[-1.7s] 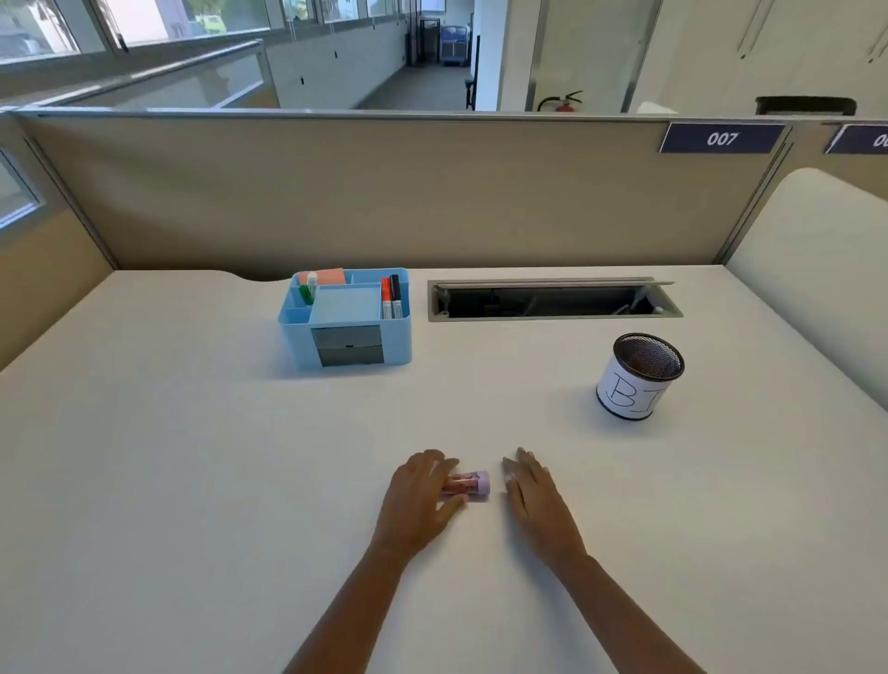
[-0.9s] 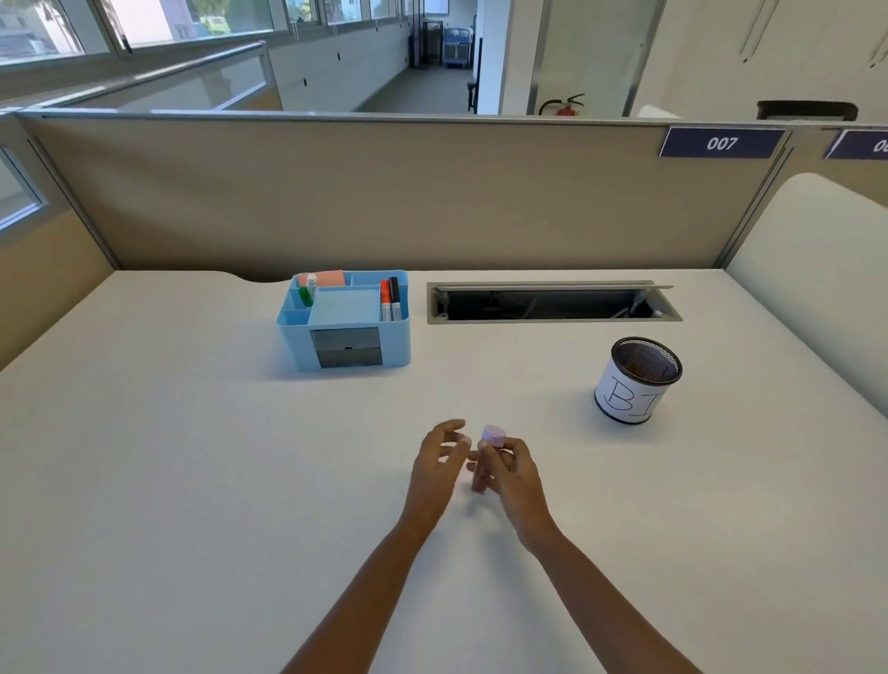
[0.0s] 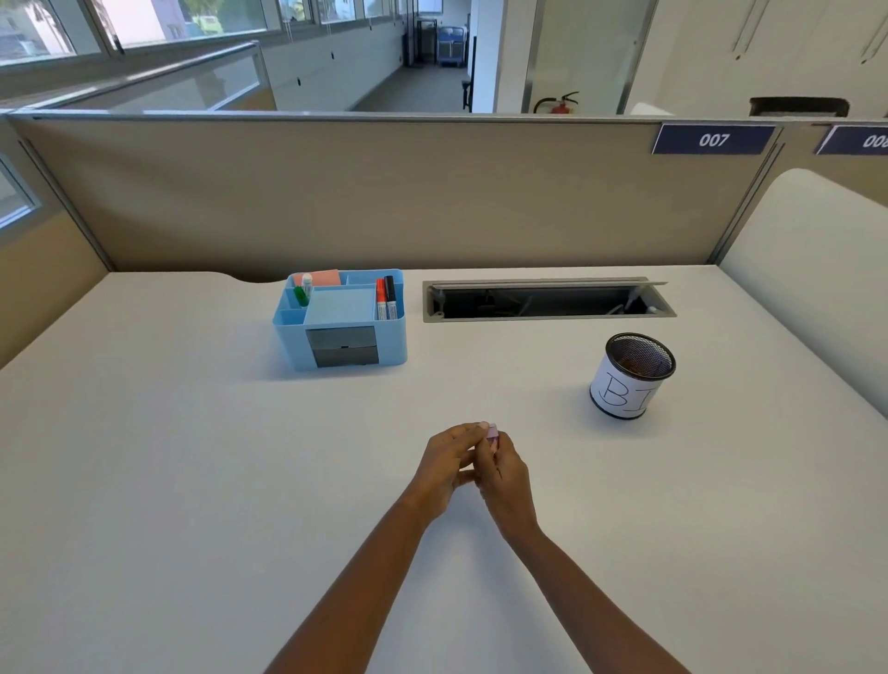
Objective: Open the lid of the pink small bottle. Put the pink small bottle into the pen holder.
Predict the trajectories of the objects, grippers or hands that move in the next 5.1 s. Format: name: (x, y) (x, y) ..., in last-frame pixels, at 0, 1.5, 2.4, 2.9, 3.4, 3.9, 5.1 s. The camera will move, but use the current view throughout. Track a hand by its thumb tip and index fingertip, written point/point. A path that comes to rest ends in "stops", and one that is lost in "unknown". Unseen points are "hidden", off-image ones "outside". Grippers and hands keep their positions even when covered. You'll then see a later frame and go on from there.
small translucent pink bottle: hidden (511, 458) (682, 350) (686, 342) (673, 344) (649, 357) (649, 363)
lilac bottle lid: (493, 432) (445, 472) (439, 478) stops
left hand: (485, 423)/(497, 423) (457, 478)/(443, 459) (609, 370)/(587, 338) (652, 391)/(593, 342) (657, 392)/(614, 347) stops
right hand: (482, 433)/(469, 445) (497, 471)/(504, 440) (665, 360)/(685, 343) (675, 355)/(686, 334) (683, 355)/(674, 329) (653, 356)/(642, 335) (651, 349)/(655, 339)

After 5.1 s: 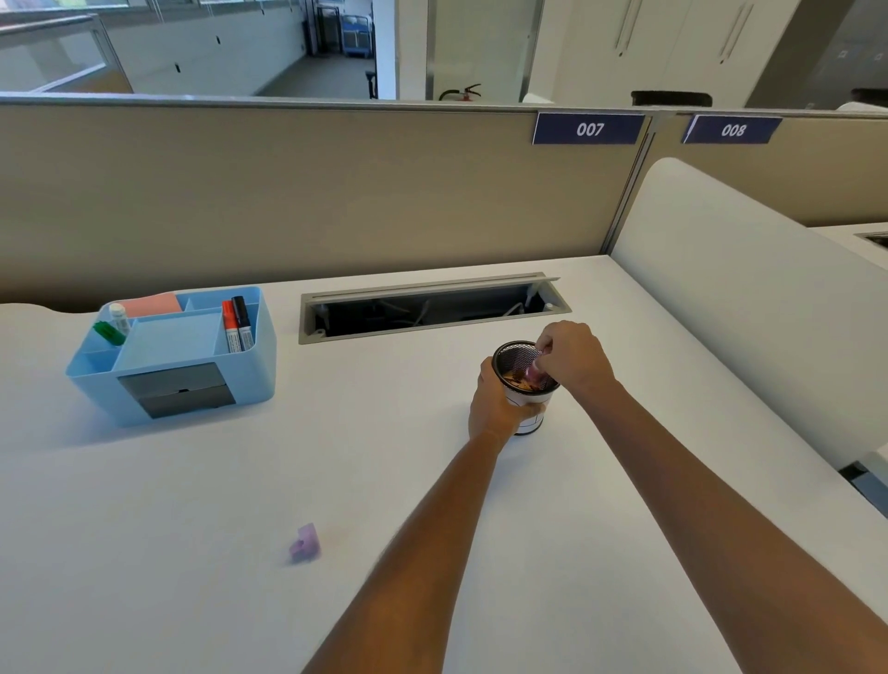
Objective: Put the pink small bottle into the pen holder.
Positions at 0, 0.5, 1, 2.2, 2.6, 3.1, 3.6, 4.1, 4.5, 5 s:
small translucent pink bottle: (536, 372) (532, 376) (540, 360) (526, 327) (508, 332) (540, 362) (538, 368) (527, 353) (528, 355) (544, 355)
left hand: (546, 402)/(501, 358) (546, 401)/(501, 357) (545, 403)/(501, 359) (507, 350)/(494, 329) (504, 337)/(512, 338) (532, 391)/(493, 349) (532, 388)/(509, 370) (531, 390)/(489, 349) (533, 394)/(496, 359) (530, 399)/(499, 361)
right hand: (535, 358)/(540, 345) (537, 355)/(542, 343) (533, 350)/(545, 341) (541, 337)/(531, 343) (525, 346)/(513, 348) (548, 353)/(554, 340) (537, 354)/(544, 346) (553, 347)/(559, 331) (552, 357)/(547, 326) (553, 345)/(535, 330)

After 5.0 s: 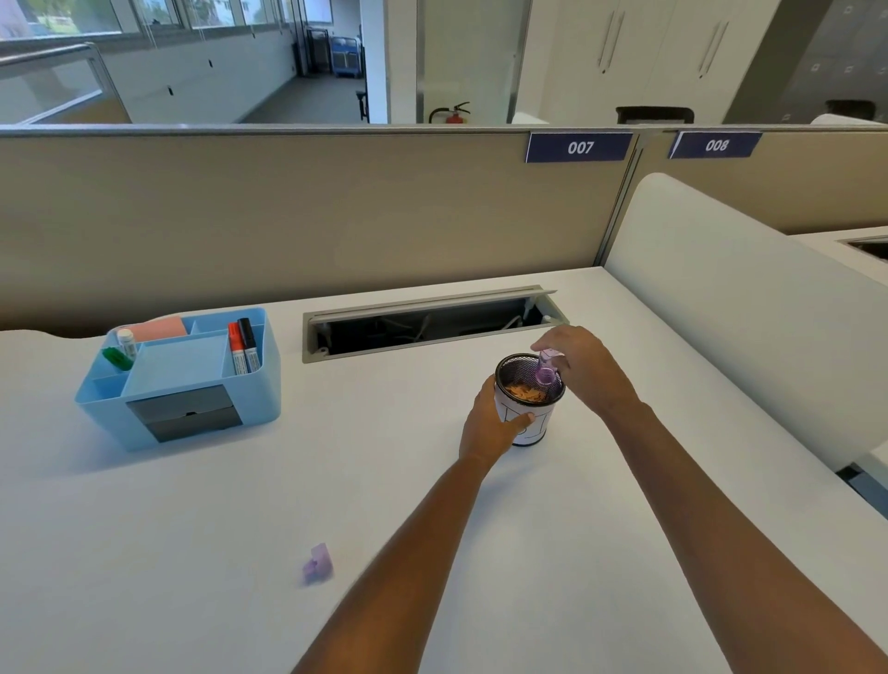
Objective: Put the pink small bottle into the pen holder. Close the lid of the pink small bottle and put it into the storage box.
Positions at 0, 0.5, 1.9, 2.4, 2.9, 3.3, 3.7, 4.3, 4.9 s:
small translucent pink bottle: (547, 368) (538, 350) (281, 489) (288, 496) (308, 500) (312, 502) (321, 512) (308, 484) (218, 376)
lilac bottle lid: (318, 564) (318, 564) (319, 561) (335, 478) (321, 486) (324, 492) (338, 495) (309, 448) (198, 376)
left hand: (535, 412)/(502, 375) (523, 412)/(483, 378) (278, 489)/(274, 473) (282, 506)/(281, 482) (309, 503)/(306, 475) (310, 508)/(306, 481) (322, 513)/(316, 490) (301, 485)/(293, 458) (208, 493)/(181, 459)
right hand: (555, 358)/(537, 344) (562, 354)/(565, 341) (315, 567)/(311, 530) (323, 490)/(342, 470) (326, 484)/(312, 465) (319, 491)/(312, 468) (335, 494)/(328, 477) (303, 472)/(308, 468) (204, 380)/(222, 355)

